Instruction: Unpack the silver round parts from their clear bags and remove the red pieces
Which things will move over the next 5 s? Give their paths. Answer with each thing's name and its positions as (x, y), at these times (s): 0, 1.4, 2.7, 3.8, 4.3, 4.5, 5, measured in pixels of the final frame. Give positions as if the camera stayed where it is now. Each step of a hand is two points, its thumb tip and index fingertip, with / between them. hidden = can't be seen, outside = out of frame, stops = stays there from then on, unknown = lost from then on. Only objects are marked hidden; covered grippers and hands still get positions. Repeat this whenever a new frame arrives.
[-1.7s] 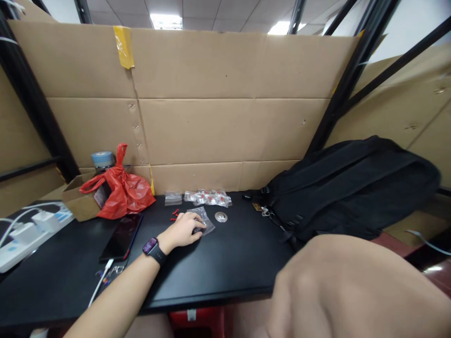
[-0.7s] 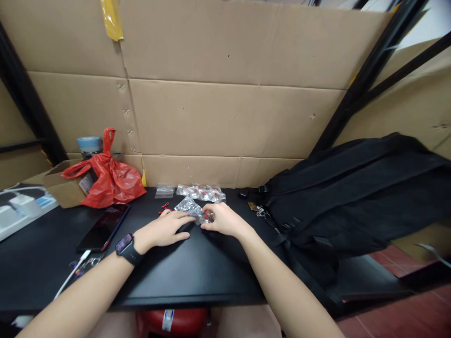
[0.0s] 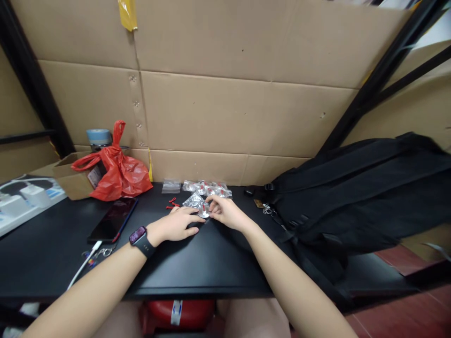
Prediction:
clear plastic bag: (195, 204) (196, 208) (195, 209) (203, 193) stops
pair of silver discs with red pieces: (204, 209) (197, 203) (196, 208) (203, 193) stops
silver round part: (218, 209) (218, 209) (218, 209) (218, 209) (218, 208) (220, 198) (195, 200)
small red piece: hidden hidden hidden (180, 208) (184, 202) (187, 202) (192, 200)
left hand: (197, 230)/(206, 222) (183, 220)/(192, 219) (187, 210)/(192, 210) (176, 207)/(178, 204) (182, 202)/(181, 205) (186, 201)/(185, 201) (194, 200)/(195, 203)
right hand: (210, 216)/(205, 204) (205, 216)/(202, 214) (201, 211)/(196, 206) (211, 197)/(211, 190) (217, 214)/(216, 204) (212, 209)/(212, 198) (194, 210)/(196, 195)

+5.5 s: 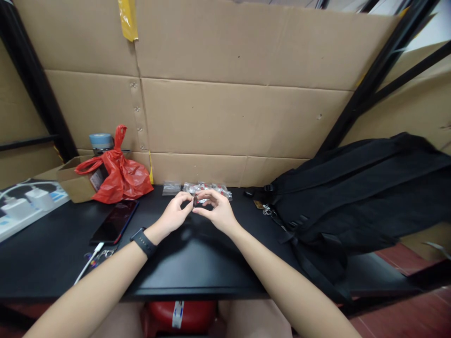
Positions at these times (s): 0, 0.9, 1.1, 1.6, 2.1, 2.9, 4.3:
silver round part: (196, 201) (200, 218) (205, 221) (205, 222) (205, 222) (205, 222) (207, 218)
silver round part: (218, 212) (218, 212) (218, 212) (218, 210) (215, 199) (196, 202) (192, 207)
small red piece: (196, 207) (203, 215) (209, 219) (209, 221) (209, 221) (209, 221) (210, 216)
small red piece: hidden hidden (175, 207) (182, 204) (191, 201) (193, 201) (189, 206)
left hand: (195, 202)/(196, 205) (180, 199)/(184, 197) (171, 203)/(174, 202) (180, 202)/(180, 205) (192, 202)/(192, 197) (193, 201)/(190, 195) (190, 205)/(190, 207)
right hand: (193, 211)/(198, 199) (203, 210)/(205, 215) (208, 214)/(209, 211) (220, 216)/(217, 208) (210, 208)/(210, 194) (194, 207)/(197, 202) (209, 215)/(211, 217)

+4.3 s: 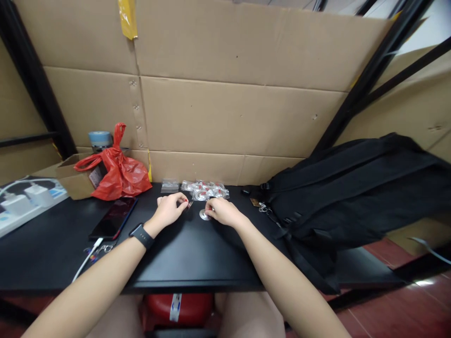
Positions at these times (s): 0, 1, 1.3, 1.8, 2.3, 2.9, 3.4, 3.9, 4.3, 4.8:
silver round part: (204, 215) (203, 199) (206, 198) (214, 199) (210, 209) (207, 217) (196, 212) (195, 203) stops
silver round part: (190, 204) (201, 197) (204, 197) (212, 197) (210, 207) (207, 215) (196, 210) (195, 201) stops
clear plastic bag: hidden (171, 186) (170, 185) (195, 203) (189, 206) (191, 207) (190, 209) (195, 210) (195, 209) (192, 202)
left hand: (188, 203)/(188, 205) (179, 196)/(180, 198) (172, 196)/(171, 192) (192, 215)/(194, 214) (195, 235)/(202, 222) (195, 236)/(203, 225) (194, 237)/(202, 227) (191, 231)/(196, 227) (183, 218)/(194, 204) (183, 206)/(184, 195)
right hand: (207, 212)/(208, 214) (197, 208)/(196, 196) (200, 208)/(198, 195) (207, 206)/(204, 194) (206, 218)/(204, 208) (208, 222)/(206, 215) (199, 219)/(200, 213) (196, 207)/(196, 205) (202, 227)/(198, 213) (199, 206)/(194, 197)

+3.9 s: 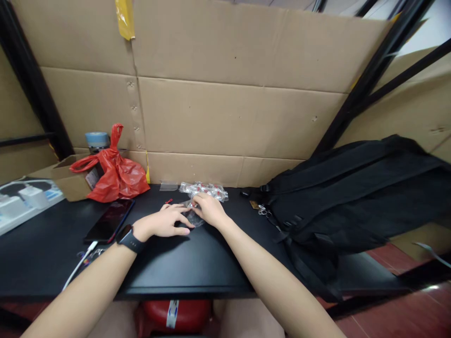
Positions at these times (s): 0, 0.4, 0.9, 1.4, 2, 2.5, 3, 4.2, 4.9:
silver round part: (193, 205) (192, 205) (190, 204) (200, 201) (212, 198) hidden hidden hidden hidden
silver round part: (193, 203) (192, 204) (190, 203) (200, 200) (212, 197) hidden hidden hidden hidden
clear plastic bag: (192, 212) (193, 211) (190, 204) (190, 210) (212, 198) (213, 195) (213, 195) hidden hidden
silver round part: hidden hidden hidden hidden (213, 209) (213, 209) (213, 209) (213, 211) (192, 200)
small red piece: hidden hidden hidden hidden hidden hidden (171, 201) (182, 202) (188, 199)
left hand: (188, 235)/(193, 230) (180, 221)/(192, 206) (180, 209)/(181, 197) (188, 215)/(186, 213) (178, 202)/(180, 203) (170, 201)/(172, 199) (168, 203)/(169, 200) (180, 200)/(180, 204) (190, 199)/(193, 202)
right hand: (194, 209)/(194, 207) (199, 230)/(196, 215) (197, 208)/(192, 199) (196, 216)/(194, 213) (217, 201)/(219, 202) (222, 204)/(230, 198) (219, 203)/(227, 200) (214, 216)/(211, 207) (192, 209)/(194, 198)

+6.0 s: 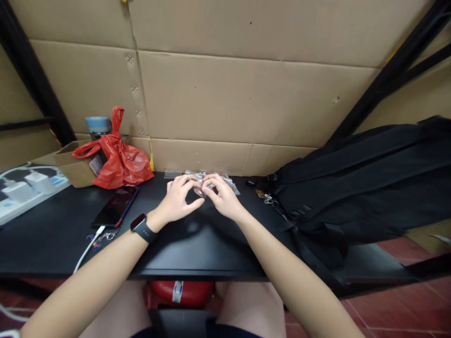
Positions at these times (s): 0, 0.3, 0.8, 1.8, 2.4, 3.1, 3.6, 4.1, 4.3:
silver round part: (199, 192) (199, 196) (198, 209) stops
silver round part: hidden hidden hidden (215, 205) (214, 209) (222, 210) (223, 209) (221, 203) (215, 193)
small red piece: (201, 191) (202, 193) (199, 204) (203, 209) stops
left hand: (201, 199)/(202, 191) (194, 199)/(199, 187) (185, 197)/(188, 193) (182, 196)/(181, 198) (190, 199)/(189, 200) (190, 201)/(189, 202) (188, 196)/(187, 198) stops
right hand: (204, 188)/(204, 193) (205, 191)/(206, 194) (203, 201)/(203, 204) (218, 211)/(213, 203) (213, 214)/(213, 207) (224, 219)/(218, 205) (227, 216)/(215, 203) (225, 212)/(214, 201) (213, 201)/(207, 188)

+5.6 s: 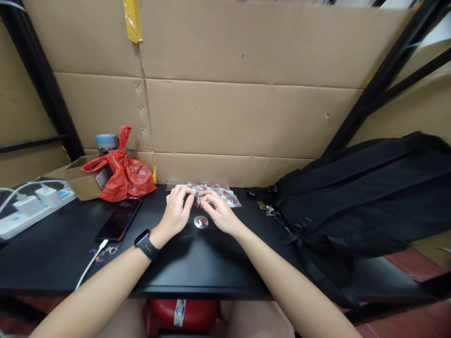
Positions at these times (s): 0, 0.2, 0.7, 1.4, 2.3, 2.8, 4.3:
silver round part: (201, 223) (201, 223) (200, 224) (199, 206) (206, 205) (208, 206) (212, 212)
silver round part: (197, 200) (198, 206) (193, 211) (196, 204) (206, 203) (208, 204) (212, 210)
small red piece: (204, 222) (204, 222) (204, 222) (200, 203) hidden hidden hidden
clear plastic bag: (175, 187) (175, 187) (175, 187) (175, 187) (175, 187) (182, 195) (197, 205)
left hand: (194, 197)/(197, 198) (202, 207)/(202, 202) (192, 206)/(191, 209) (195, 203)/(195, 205) (176, 197)/(174, 189) (179, 205)/(181, 203) (194, 232)/(204, 224)
right hand: (201, 202)/(201, 209) (202, 203)/(203, 210) (204, 221)/(205, 222) (199, 205)/(202, 205) (201, 213)/(199, 201) (205, 215)/(199, 202) (207, 220)/(210, 215)

